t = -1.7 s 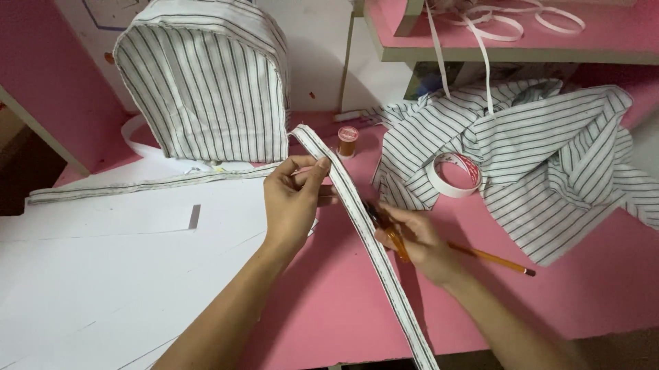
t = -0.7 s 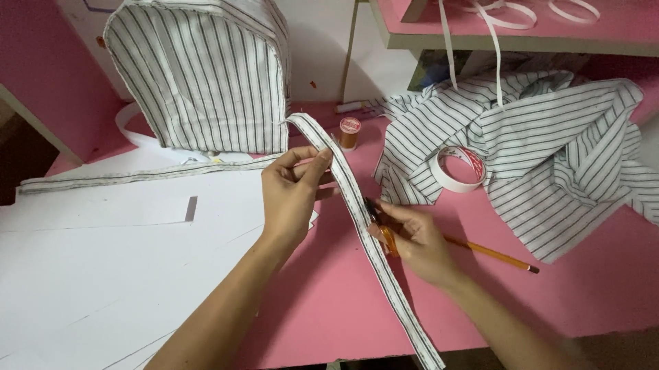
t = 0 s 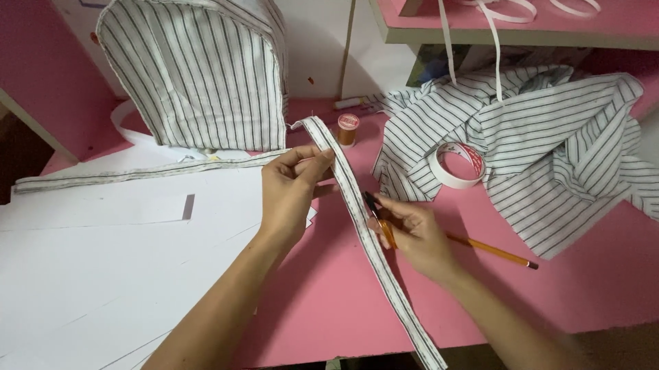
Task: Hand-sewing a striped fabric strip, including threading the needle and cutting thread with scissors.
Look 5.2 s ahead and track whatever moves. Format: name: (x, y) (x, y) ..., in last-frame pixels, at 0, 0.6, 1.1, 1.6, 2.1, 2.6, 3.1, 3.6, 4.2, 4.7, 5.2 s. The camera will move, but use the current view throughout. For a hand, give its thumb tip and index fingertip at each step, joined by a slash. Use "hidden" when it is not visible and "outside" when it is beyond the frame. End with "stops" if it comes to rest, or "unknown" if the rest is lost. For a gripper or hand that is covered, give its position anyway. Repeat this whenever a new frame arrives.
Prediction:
striped fabric strip: (369, 238) (369, 240) (370, 235) (372, 233) (372, 228) (374, 231) (364, 230) (370, 230) (361, 212) (289, 225) (223, 196)
orange-handled scissors: (373, 208) (372, 191) (377, 190) (377, 190) (374, 193) (374, 203) (372, 204) (391, 190) (584, 72) (440, 183) (433, 195)
left hand: (329, 156)/(328, 157) (335, 159)/(333, 160) (335, 160)/(334, 161) (335, 158)/(333, 158) (322, 150)/(329, 152) (326, 157)/(329, 151) (329, 151)/(333, 152) (332, 154)/(336, 155) (326, 150)/(327, 162) (304, 139)/(311, 148) (290, 114)/(293, 120)
right hand: (374, 227)/(373, 195) (382, 212)/(379, 178) (385, 207)/(383, 177) (382, 207)/(380, 175) (384, 212)/(379, 178) (384, 226)/(372, 190) (376, 227)/(370, 196) (395, 213)/(393, 180) (617, 40)/(573, 66) (464, 209)/(452, 184) (433, 182)/(432, 162)

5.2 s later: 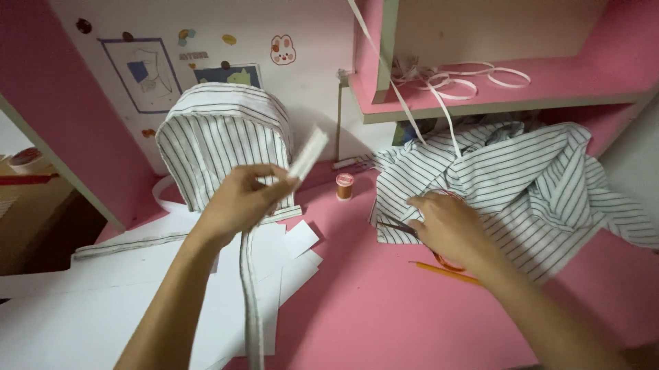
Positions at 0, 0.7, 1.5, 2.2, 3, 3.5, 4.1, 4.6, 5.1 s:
striped fabric strip: (246, 247) (250, 284) stops
orange-handled scissors: (419, 235) (435, 240) stops
spool of orange thread: (345, 186) (345, 192) (346, 215) (349, 221) (350, 223) (346, 222) (345, 219) (350, 223) (349, 227)
left hand: (292, 182)/(294, 186) (277, 224)/(283, 223) (355, 226)/(346, 201) (342, 206)/(356, 221) (352, 217)/(353, 208) (343, 211)/(345, 201) (356, 220)/(344, 210) (325, 208)/(328, 209) (297, 198)/(302, 201)
right hand: (415, 225)/(413, 208) (344, 198)/(337, 181) (353, 207)/(351, 202) (357, 211)/(349, 205) (357, 203)/(347, 210) (352, 207)/(335, 203) (350, 209)/(340, 203) (341, 228)/(337, 206) (338, 228)/(335, 212)

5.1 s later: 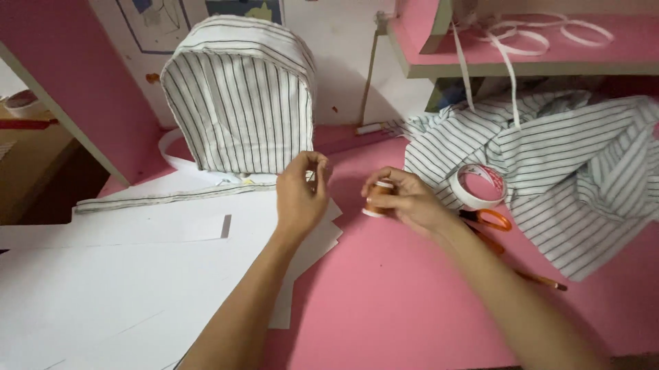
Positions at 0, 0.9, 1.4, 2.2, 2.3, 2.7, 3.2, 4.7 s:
spool of orange thread: (379, 198) (362, 173) (379, 184) stops
left hand: (323, 162)/(328, 166) (355, 180)/(355, 180) (371, 210)/(370, 197) (358, 213)/(362, 205) (360, 211)/(364, 203) (360, 210)/(365, 207) (372, 202)/(378, 205) (382, 198)/(385, 200)
right hand: (367, 198)/(364, 181) (359, 184)/(349, 157) (411, 166)/(409, 164) (390, 189)/(386, 184) (388, 188)/(384, 183) (388, 190)/(385, 186) (388, 198)/(392, 201) (391, 195)/(396, 199)

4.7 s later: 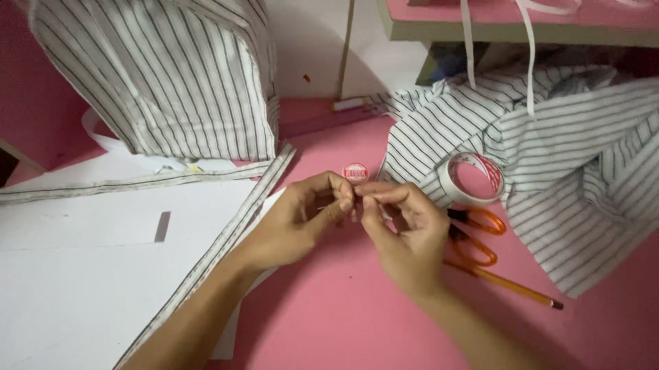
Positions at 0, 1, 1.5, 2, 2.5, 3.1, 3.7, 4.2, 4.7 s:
sewing needle: (345, 200) (332, 201) (331, 200) (330, 200) (336, 199) (335, 199) (336, 197) hidden hidden
left hand: (352, 202)/(356, 205) (348, 200)/(351, 204) (348, 201)/(349, 204) (348, 200)/(347, 204) (349, 201)/(350, 204) (350, 202)/(350, 205) (347, 200)/(349, 206) (357, 213)/(358, 219) (353, 208)/(355, 222)

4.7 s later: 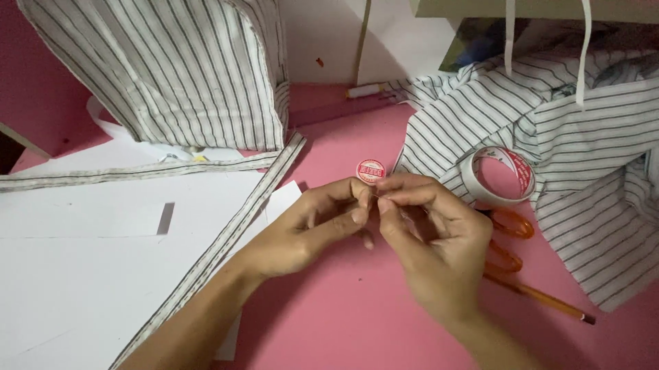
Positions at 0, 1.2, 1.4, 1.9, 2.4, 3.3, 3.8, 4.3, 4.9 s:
sewing needle: hidden (354, 211) (354, 211) (347, 211) (345, 211) (338, 206) (335, 204) (335, 205) hidden
left hand: (369, 211)/(370, 226) (368, 215)/(360, 227) (369, 218)/(358, 229) (366, 216)/(362, 228) (364, 216)/(360, 225) (357, 208)/(357, 215) stops
right hand: (383, 204)/(385, 204) (381, 217)/(384, 212) (378, 217)/(382, 214) (375, 220)/(377, 211) (373, 217)/(372, 210) (367, 213)/(363, 199) (372, 206)/(369, 201) (373, 206)/(371, 203) (367, 202)/(360, 200)

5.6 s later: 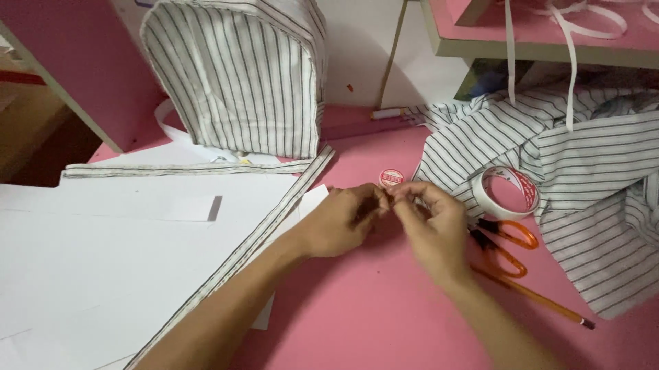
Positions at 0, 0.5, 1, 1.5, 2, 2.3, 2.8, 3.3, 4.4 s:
spool of orange thread: (391, 181) (391, 181) (391, 181) (367, 176) (360, 183) (351, 158) (287, 143) (295, 179) (313, 175)
left hand: (380, 215)/(381, 212) (374, 221)/(379, 211) (396, 200)/(378, 156) (386, 189)/(375, 160) (362, 167)/(365, 175) (337, 152)/(336, 147) (265, 111)/(294, 137) (307, 168)/(322, 140) (316, 173)/(333, 173)
right hand: (397, 198)/(392, 195) (428, 178)/(429, 175) (408, 195)/(410, 182) (382, 207)/(378, 205) (400, 201)/(394, 194) (401, 209)/(392, 202) (412, 192)/(406, 186) (455, 167)/(450, 164) (516, 305)/(475, 287)

